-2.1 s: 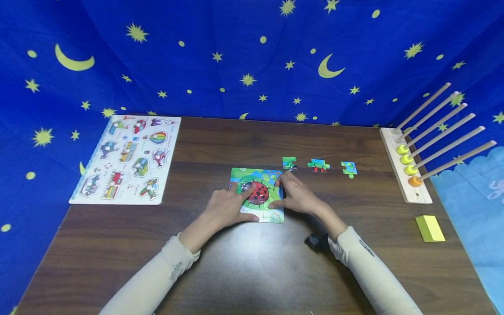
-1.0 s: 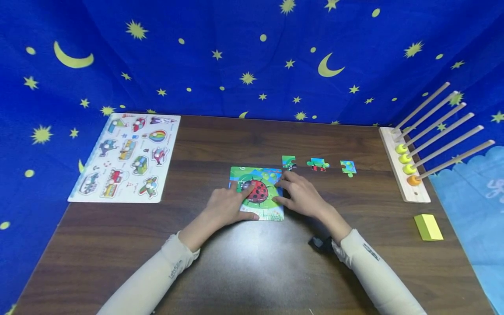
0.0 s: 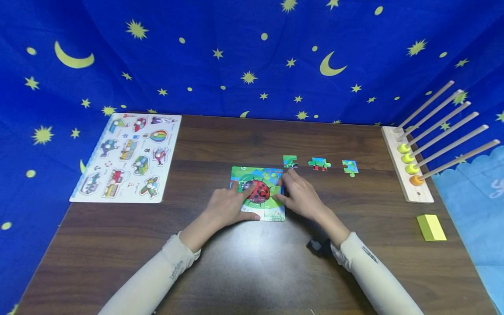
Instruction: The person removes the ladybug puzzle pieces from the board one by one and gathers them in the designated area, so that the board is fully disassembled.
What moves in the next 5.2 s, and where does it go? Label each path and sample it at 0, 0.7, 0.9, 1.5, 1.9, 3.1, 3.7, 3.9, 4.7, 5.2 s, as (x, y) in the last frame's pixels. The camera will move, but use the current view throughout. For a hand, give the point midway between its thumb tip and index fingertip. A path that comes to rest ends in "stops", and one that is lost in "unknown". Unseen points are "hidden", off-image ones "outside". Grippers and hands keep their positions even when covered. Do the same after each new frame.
left hand: (257, 201) (257, 200) (257, 200) (257, 201) (257, 201) (257, 201) (257, 200) (257, 201) (268, 214) (268, 212)
right hand: (275, 193) (259, 194) (266, 193) (274, 189) (274, 190) (274, 191) (274, 192) (274, 193) (269, 188) (270, 189)

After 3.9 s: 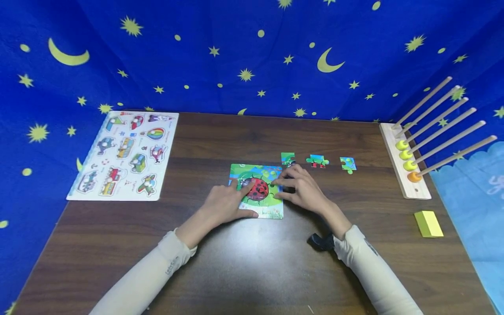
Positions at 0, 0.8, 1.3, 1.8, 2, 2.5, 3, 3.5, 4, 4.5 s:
left hand: (255, 199) (265, 212) stops
right hand: (271, 191) (266, 186) (267, 187) (269, 187) (270, 188) (275, 189) (282, 187) (276, 185) stops

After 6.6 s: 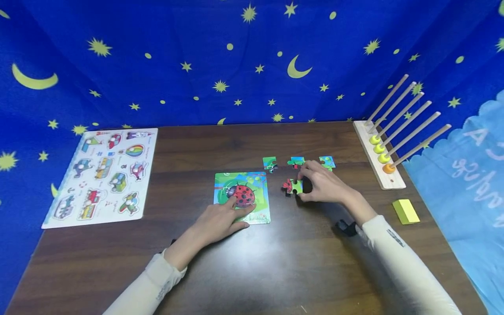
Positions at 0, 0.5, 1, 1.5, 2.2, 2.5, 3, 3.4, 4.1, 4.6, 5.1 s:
red and green puzzle piece with ladybug rear: (293, 186) (330, 184) stops
left hand: (251, 216) (252, 216) (252, 216) (250, 216) (229, 205) stops
right hand: (298, 189) (334, 186) (336, 182) (313, 180) (239, 195) (238, 197) stops

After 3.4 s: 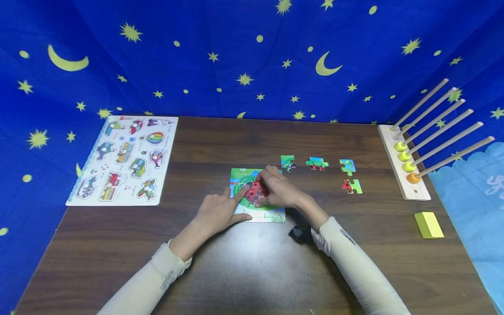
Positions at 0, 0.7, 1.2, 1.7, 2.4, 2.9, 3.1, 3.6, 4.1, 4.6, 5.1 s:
red puzzle piece with black spots: (257, 192) (256, 192) (257, 191) (257, 192) (290, 187) (320, 185) stops
left hand: (249, 202) (248, 202) (248, 202) (248, 202) (250, 202) (249, 203) (249, 203) (249, 202) (251, 211) (247, 215) (246, 213)
right hand: (254, 194) (254, 194) (254, 193) (252, 195) (286, 189) (317, 187) (318, 186) (309, 185) (259, 194) (244, 196) (247, 197)

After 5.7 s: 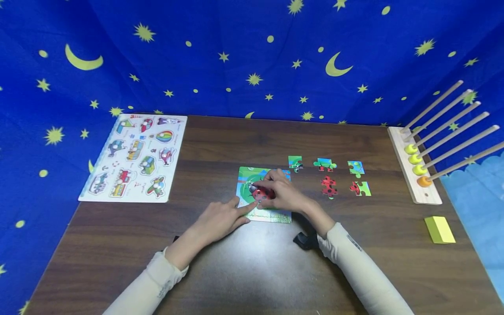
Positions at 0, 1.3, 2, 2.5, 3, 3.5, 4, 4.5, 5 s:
green puzzle piece with ladybug face: (248, 191) (248, 191) (248, 191) (248, 191) (249, 191) (260, 187) (302, 185) stops
right hand: (253, 196) (252, 196) (252, 195) (250, 193) (250, 192) (265, 189) (302, 187) (304, 186) (281, 201)

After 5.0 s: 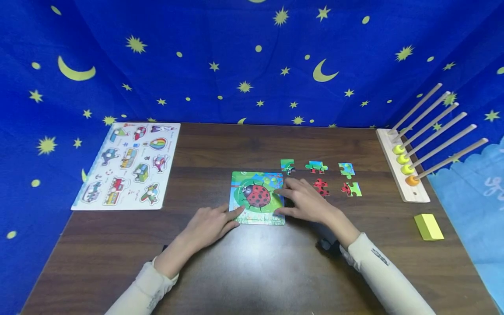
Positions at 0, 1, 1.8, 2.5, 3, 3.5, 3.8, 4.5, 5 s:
light green and white corner puzzle piece: (276, 217) (276, 217) (275, 215) (274, 212) (278, 211) (329, 207) (357, 215) (360, 213) (359, 211)
left hand: (241, 216) (260, 215) stops
right hand: (274, 204) (269, 212) (267, 212) (274, 209) (276, 210) (327, 207) (354, 215) (355, 212) (300, 214)

